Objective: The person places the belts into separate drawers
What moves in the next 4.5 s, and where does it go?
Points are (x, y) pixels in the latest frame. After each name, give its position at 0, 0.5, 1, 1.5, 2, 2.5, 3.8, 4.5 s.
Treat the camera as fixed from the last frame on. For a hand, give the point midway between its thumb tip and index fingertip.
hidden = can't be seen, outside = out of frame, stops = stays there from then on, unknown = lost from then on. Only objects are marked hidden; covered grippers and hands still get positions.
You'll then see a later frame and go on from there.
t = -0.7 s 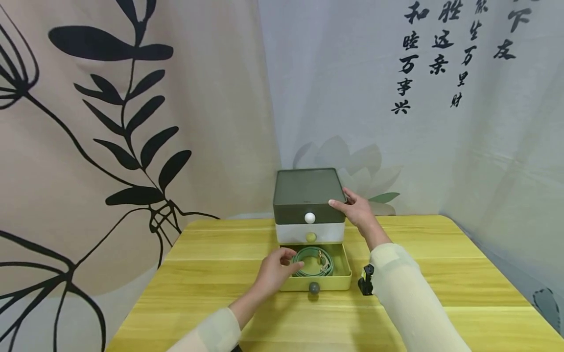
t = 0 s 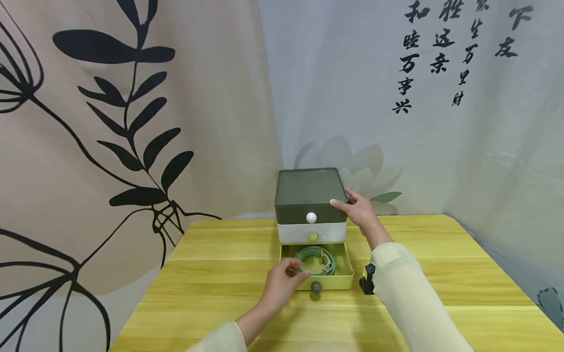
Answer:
yellow drawer with gray knob: (316, 281) (316, 281) (315, 280) (316, 280) (316, 280) (314, 271) (313, 254) (312, 249)
left hand: (302, 270) (309, 281) (310, 288) (311, 288) (312, 287) (311, 278) (308, 258) (307, 254)

